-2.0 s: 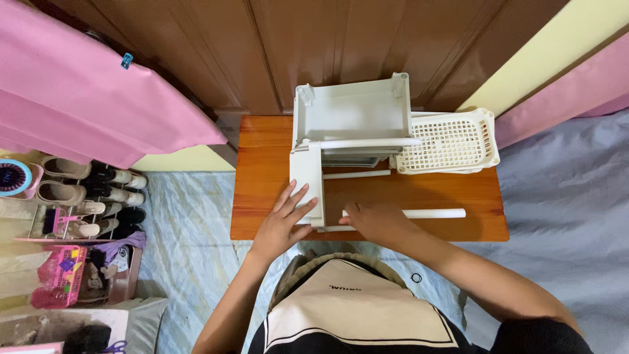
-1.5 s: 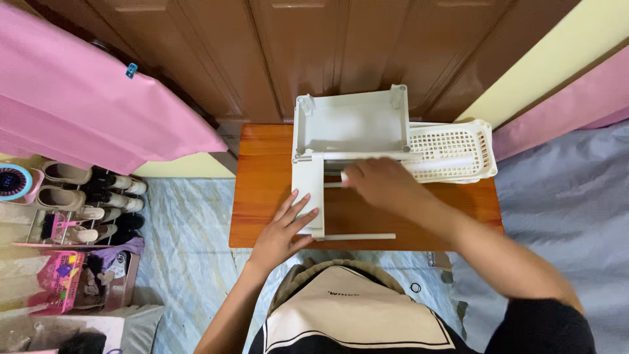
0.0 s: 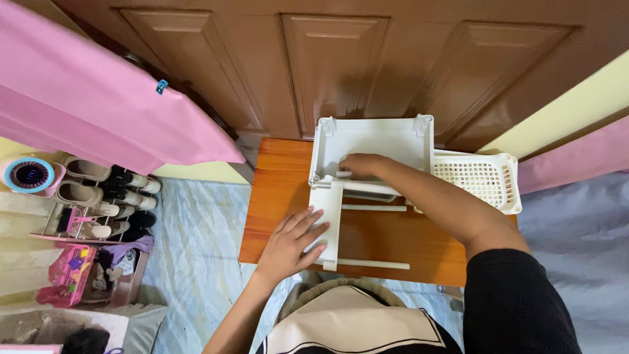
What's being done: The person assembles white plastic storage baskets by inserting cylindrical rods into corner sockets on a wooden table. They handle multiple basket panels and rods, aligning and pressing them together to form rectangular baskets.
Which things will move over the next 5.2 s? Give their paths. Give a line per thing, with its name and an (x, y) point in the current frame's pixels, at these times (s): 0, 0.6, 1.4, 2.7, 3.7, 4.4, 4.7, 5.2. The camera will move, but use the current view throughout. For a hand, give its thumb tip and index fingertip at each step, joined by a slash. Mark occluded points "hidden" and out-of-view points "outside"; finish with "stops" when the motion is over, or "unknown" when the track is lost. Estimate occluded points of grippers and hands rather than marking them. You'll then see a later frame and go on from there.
white plastic rod: (385, 190) (385, 190) (385, 197) (386, 202) (395, 197) stops
left hand: (324, 246)/(327, 226) (326, 241)/(327, 218) (338, 228)/(322, 185) (337, 232)/(331, 189) (338, 234)/(326, 192) stops
right hand: (351, 181)/(342, 172) (352, 158)/(359, 175) (341, 186)/(351, 199) (345, 193)/(349, 200) (350, 196)/(351, 196) (355, 198)/(359, 196) (353, 204)/(357, 202) (353, 197)/(356, 196)

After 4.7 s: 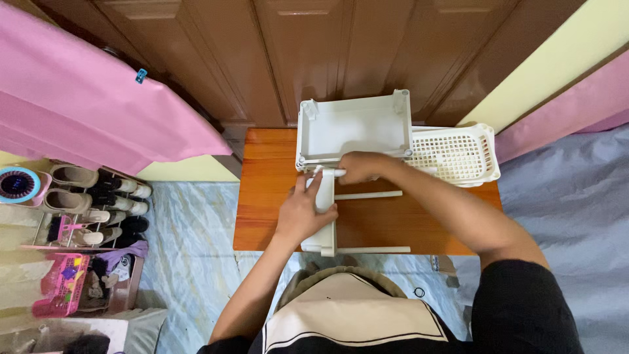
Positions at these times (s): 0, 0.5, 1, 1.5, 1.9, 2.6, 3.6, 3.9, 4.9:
white plastic rod: (383, 172) (385, 168) (382, 171) (386, 167) (380, 173) (393, 171) (373, 137) (372, 134) (365, 138)
right hand: (345, 183)/(349, 181) (344, 176)/(347, 176) (340, 184)/(346, 185) (341, 179)/(342, 173) (344, 182)/(349, 178) (348, 179)/(353, 178) (338, 153)/(335, 147) (334, 145)/(332, 139) (367, 198)/(362, 192)

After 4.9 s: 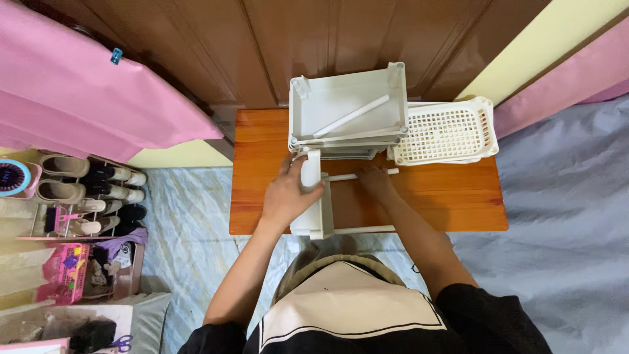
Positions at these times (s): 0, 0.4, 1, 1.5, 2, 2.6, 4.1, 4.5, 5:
white plastic basket tray: (313, 197) (306, 205) (283, 214) (301, 190) (306, 188) (320, 179) (310, 179) (308, 180) (307, 185)
white plastic rod: (364, 175) (375, 181) (386, 182) (426, 179) (416, 195) (409, 226) (381, 207) (379, 206) (377, 215)
white plastic rod: (366, 229) (365, 238) (360, 235) (392, 198) (391, 155) (423, 149) (364, 135) stops
left hand: (321, 186)/(303, 157) (308, 192)/(281, 159) (259, 252)/(239, 195) (258, 277)/(250, 205) (276, 248)/(270, 193) (295, 236)/(288, 190) (326, 236)/(311, 187) (331, 232)/(327, 177) (326, 232)/(314, 175)
right hand: (361, 178)/(357, 172) (366, 185)/(369, 179) (372, 183)/(378, 182) (406, 168)/(397, 173) (393, 188)/(384, 188) (387, 218)/(377, 224) (367, 218)/(357, 209) (362, 213)/(360, 212) (352, 212)/(382, 229)

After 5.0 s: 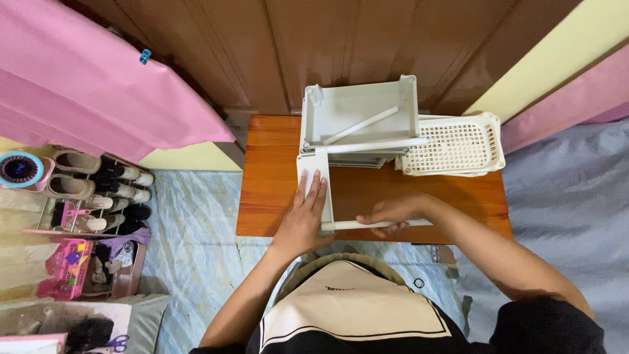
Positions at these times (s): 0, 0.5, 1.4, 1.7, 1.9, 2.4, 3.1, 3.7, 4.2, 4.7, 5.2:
white plastic rod: (382, 223) (379, 225) (385, 216) (383, 225) (383, 226) (386, 220) (396, 219) (393, 180) (373, 89) (367, 109) (356, 116)
left hand: (332, 238)/(322, 181) (330, 238)/(325, 179) (328, 240)/(323, 178) (330, 242)/(326, 180) (329, 241)/(325, 180) (329, 240)/(324, 179) (325, 243)/(318, 181) (325, 241)/(320, 180) (327, 240)/(320, 181) (312, 222)/(325, 177) (330, 236)/(324, 178)
right hand: (357, 220)/(386, 237) (358, 226)/(377, 231) (351, 232)/(370, 221) (346, 224)/(372, 242) (344, 227)/(371, 238) (351, 233)/(368, 221) (362, 227)/(379, 218) (353, 193)/(373, 182) (360, 106)/(353, 102) (360, 116)/(352, 118) (349, 118)/(343, 116)

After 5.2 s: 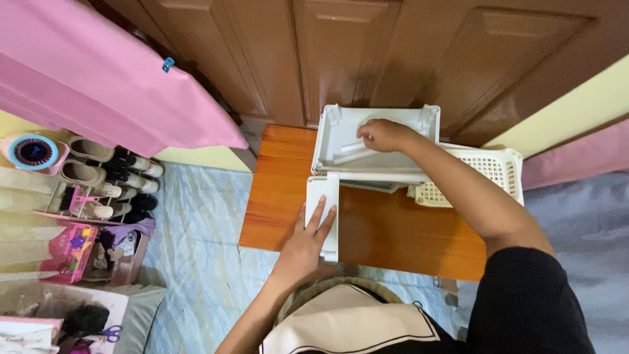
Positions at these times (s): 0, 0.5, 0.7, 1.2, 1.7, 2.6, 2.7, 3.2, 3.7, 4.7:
white plastic basket tray: (322, 216) (325, 220) (322, 228) (318, 235) (317, 237) (316, 240) stops
white plastic rod: (385, 177) (390, 190) (390, 197) (387, 206) (389, 203) (385, 209) (386, 208) (388, 212) (389, 217) (392, 217)
left hand: (334, 263)/(335, 205) (340, 282)/(335, 217) (344, 249)/(330, 195) (337, 219)/(322, 189) (335, 219)/(319, 189) (333, 222)/(319, 193) (334, 222)/(319, 193) (333, 226)/(321, 195) stops
right hand: (365, 141)/(359, 138) (366, 195)/(364, 184) (365, 200)/(363, 189) (363, 194)/(379, 218) (363, 206)/(374, 199) (370, 211)/(380, 205) (374, 197)/(387, 217) (375, 216)/(391, 209) (373, 198)/(388, 228) (372, 219)/(386, 209)

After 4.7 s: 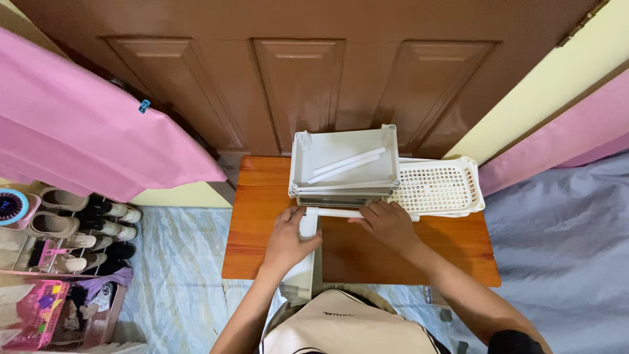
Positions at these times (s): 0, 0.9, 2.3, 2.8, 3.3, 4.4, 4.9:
white plastic basket tray: (303, 254) (306, 253) (305, 250) (302, 249) (302, 250) (301, 247) (313, 244)
white plastic rod: (368, 214) (366, 215) (363, 180) (351, 177) stops
left hand: (319, 235)/(303, 209) (322, 234)/(305, 208) (317, 230)/(298, 207) (315, 231)/(296, 206) (315, 229)/(297, 206) (307, 225)/(271, 201) (286, 234)/(266, 197)
right hand: (352, 223)/(364, 211) (349, 216)/(360, 219) (350, 186)/(367, 180) (339, 185)/(341, 177) (339, 186)/(341, 179) (351, 204)/(352, 190) (358, 238)/(371, 220)

